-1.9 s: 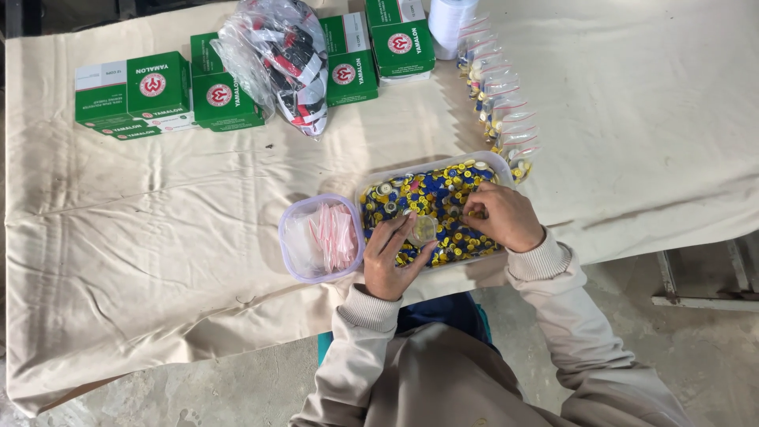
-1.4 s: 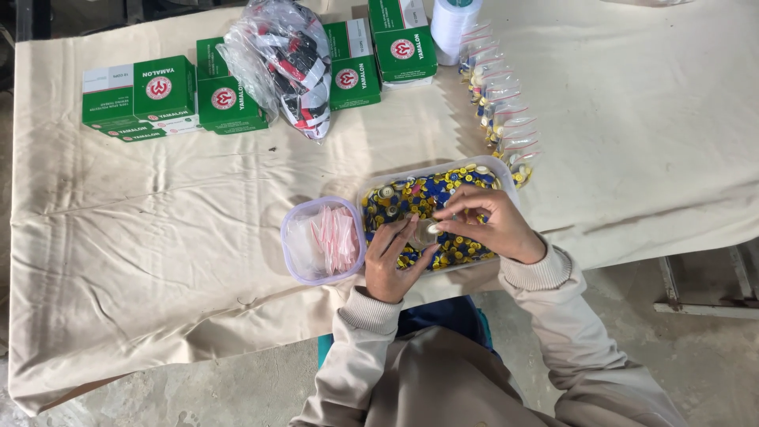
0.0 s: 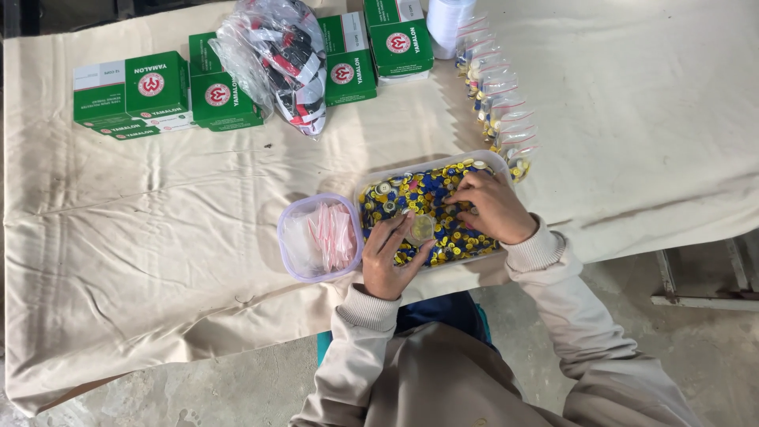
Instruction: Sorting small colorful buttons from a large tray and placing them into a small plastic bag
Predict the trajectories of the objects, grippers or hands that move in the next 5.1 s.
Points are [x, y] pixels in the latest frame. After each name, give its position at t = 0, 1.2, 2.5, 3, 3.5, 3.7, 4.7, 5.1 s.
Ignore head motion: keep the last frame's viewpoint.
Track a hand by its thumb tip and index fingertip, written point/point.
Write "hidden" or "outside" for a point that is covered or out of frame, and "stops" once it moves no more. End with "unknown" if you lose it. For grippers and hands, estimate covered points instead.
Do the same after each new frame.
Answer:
small clear plastic bag: [420, 228] [422, 231] [407, 241] [402, 238] [404, 232] [407, 232] [401, 243] [402, 244]
white button: hidden hidden hidden [391, 199] [429, 207] [425, 219] hidden hidden
left hand: [430, 239]/[413, 213] [434, 240]/[416, 216] [417, 247]/[397, 226] [414, 242]/[393, 222] [418, 239]/[394, 219] [420, 238]/[396, 218] [414, 249]/[390, 228] [414, 249]/[391, 231]
right hand: [460, 214]/[452, 204] [444, 215]/[449, 206] [388, 188]/[385, 189] [396, 200]/[396, 197] [431, 211]/[431, 205] [434, 221]/[430, 218] [381, 193]/[380, 184] [384, 193]/[387, 189]

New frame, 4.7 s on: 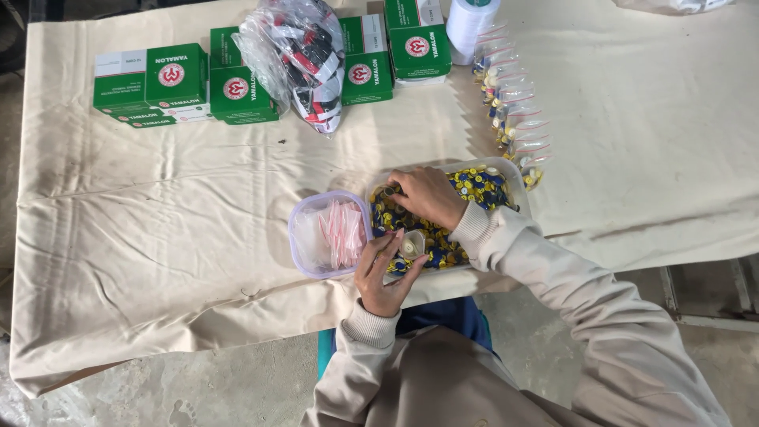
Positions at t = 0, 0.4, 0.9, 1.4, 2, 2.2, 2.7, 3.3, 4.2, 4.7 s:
shiny white button: hidden hidden [406, 196] [417, 214] hidden hidden hidden hidden hidden hidden
right hand: [391, 193]/[391, 184] [394, 194]/[398, 189] [414, 189]/[416, 197] [423, 207]/[425, 216] [420, 192]/[418, 188] [413, 194]/[408, 187] [413, 182]/[407, 184] [409, 190]/[409, 191] [407, 194]/[403, 195] [414, 186]/[402, 187]

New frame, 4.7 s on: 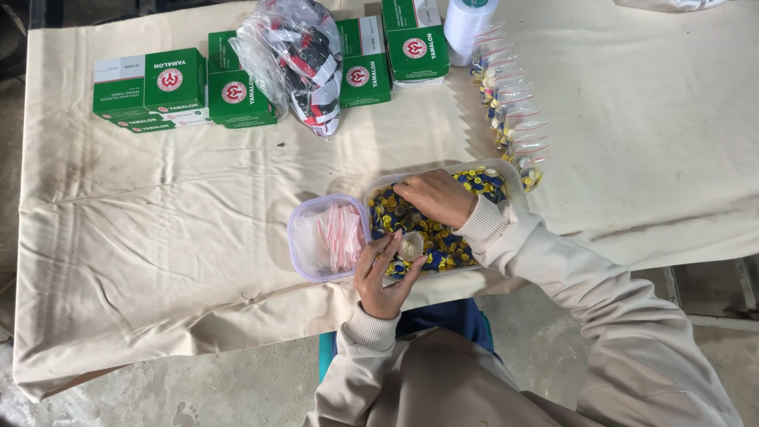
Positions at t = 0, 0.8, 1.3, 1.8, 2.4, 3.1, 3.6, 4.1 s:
small clear plastic bag: [409, 247] [410, 245] [410, 244] [411, 238] [414, 239] [424, 242] stops
yellow button: hidden hidden hidden [435, 203] [426, 236] hidden hidden hidden
left hand: [422, 252]/[400, 231] [421, 252]/[400, 233] [421, 251]/[400, 231] [423, 245]/[402, 226] [425, 245]/[404, 223] [434, 249]/[420, 230] [434, 248]/[416, 227] [430, 251]/[411, 229]
right hand: [413, 188]/[401, 190] [420, 196]/[409, 195] [422, 202]/[425, 202] [445, 200]/[443, 202] [434, 233]/[436, 237] [444, 236]/[443, 228] [442, 228]/[438, 220] [445, 237]/[439, 235]

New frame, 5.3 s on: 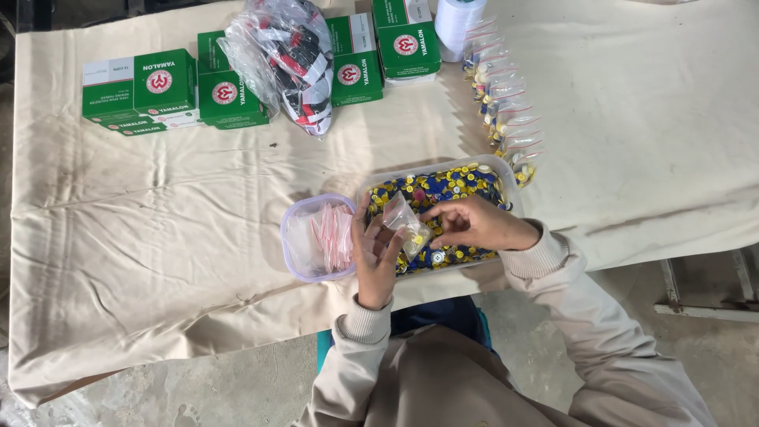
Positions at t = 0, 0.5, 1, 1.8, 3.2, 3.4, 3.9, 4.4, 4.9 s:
small clear plastic bag: [407, 227] [410, 228] [412, 229] [411, 244] [411, 244] [411, 244] [402, 255] [399, 250] [404, 249]
white button with dark rim: [438, 256] [438, 256] [438, 256] [438, 256] [439, 232] hidden hidden hidden hidden
small whitish button: hidden hidden hidden hidden hidden hidden hidden [383, 195] [412, 242]
left hand: [402, 232]/[366, 191] [409, 236]/[396, 202] [412, 238]/[397, 204] [426, 258]/[415, 219] [431, 251]/[403, 213] [426, 248]/[401, 216] [421, 260]/[388, 228] [417, 254]/[384, 224] [421, 254]/[392, 225]
right hand: [430, 243]/[423, 223] [425, 217]/[434, 211] [432, 221]/[429, 216] [441, 245]/[444, 243] [438, 232]/[439, 224] [418, 250]/[416, 232] [387, 188]/[373, 184] [383, 195]/[391, 194] [413, 244]/[411, 243]

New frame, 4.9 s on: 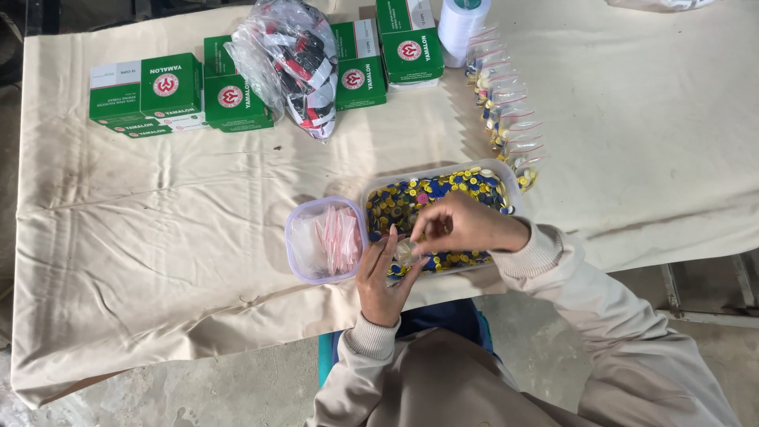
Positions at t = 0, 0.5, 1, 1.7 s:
right hand: [414, 247]/[412, 246] [414, 224]/[419, 220] [411, 241]/[415, 239] [405, 218]/[398, 210]

